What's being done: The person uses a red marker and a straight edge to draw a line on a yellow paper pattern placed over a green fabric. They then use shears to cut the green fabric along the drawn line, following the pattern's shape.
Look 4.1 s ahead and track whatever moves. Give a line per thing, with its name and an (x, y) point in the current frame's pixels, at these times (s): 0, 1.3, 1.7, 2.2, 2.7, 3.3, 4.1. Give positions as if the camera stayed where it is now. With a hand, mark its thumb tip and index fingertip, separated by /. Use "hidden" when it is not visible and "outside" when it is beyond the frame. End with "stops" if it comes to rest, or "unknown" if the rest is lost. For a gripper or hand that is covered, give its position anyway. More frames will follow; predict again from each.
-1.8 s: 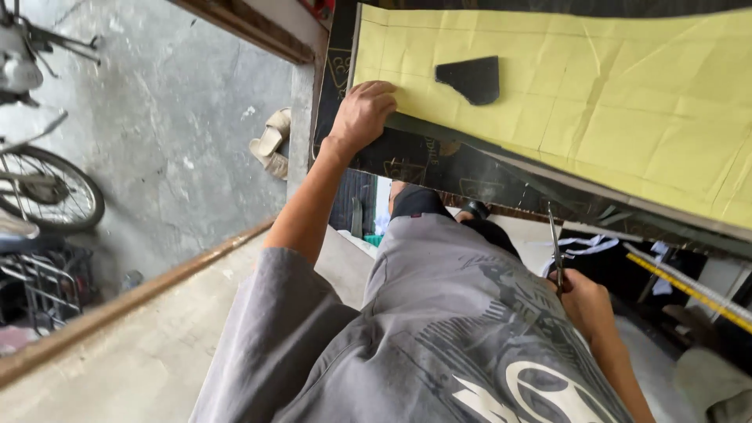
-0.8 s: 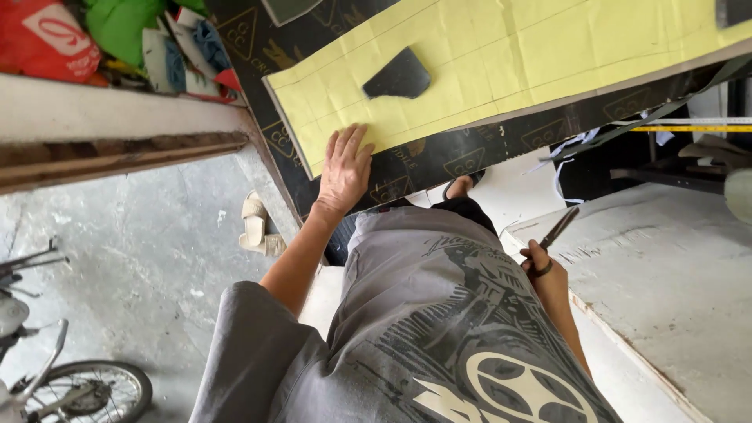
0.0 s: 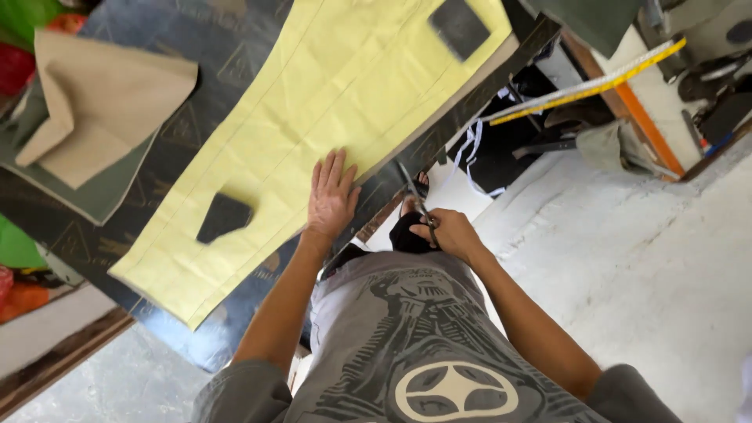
metal shears with black handles: (418, 203) (590, 22) (572, 4) (456, 108) (444, 127) (569, 24) outside
left hand: (362, 190)/(358, 169) (508, 102)/(505, 103) (422, 169)/(402, 183) (303, 207)/(280, 222) (310, 219)/(286, 228) (416, 141)/(384, 143) (523, 33)/(531, 36)
right hand: (414, 232)/(424, 225) (607, 51)/(620, 47) (588, 36)/(591, 28) (478, 132)/(476, 112) (470, 146)/(465, 133) (599, 41)/(601, 26) outside

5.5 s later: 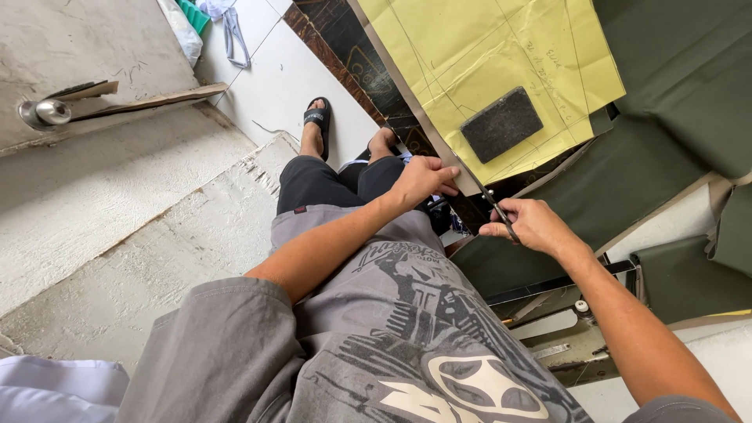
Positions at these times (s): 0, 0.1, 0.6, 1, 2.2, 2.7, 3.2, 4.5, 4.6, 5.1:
metal shears with black handles: (490, 197) (489, 198) (480, 193) (469, 178) (437, 150) (420, 132) (404, 105) (351, 14) (351, 16) outside
tan-backed fabric edge strip: (458, 174) (460, 174) (452, 171) (450, 166) (422, 142) (405, 122) (388, 91) (348, 38) (337, 28) (339, 26)
left hand: (460, 171)/(453, 179) (461, 170)/(456, 179) (450, 164)/(449, 172) (444, 157)/(443, 166) (416, 130)/(420, 136) (400, 104)/(404, 113) (381, 69)/(387, 82) (344, 25)/(349, 37) (333, 4)/(342, 17) (334, 14)/(336, 23)
right hand: (481, 236)/(494, 227) (476, 233)/(488, 222) (467, 226)/(482, 219) (451, 214)/(477, 213) (422, 183)/(438, 178) (404, 164)/(422, 162) (387, 140)/(406, 139) (336, 53)/(361, 60) (339, 56)/(362, 63) (311, 15)/(335, 25)

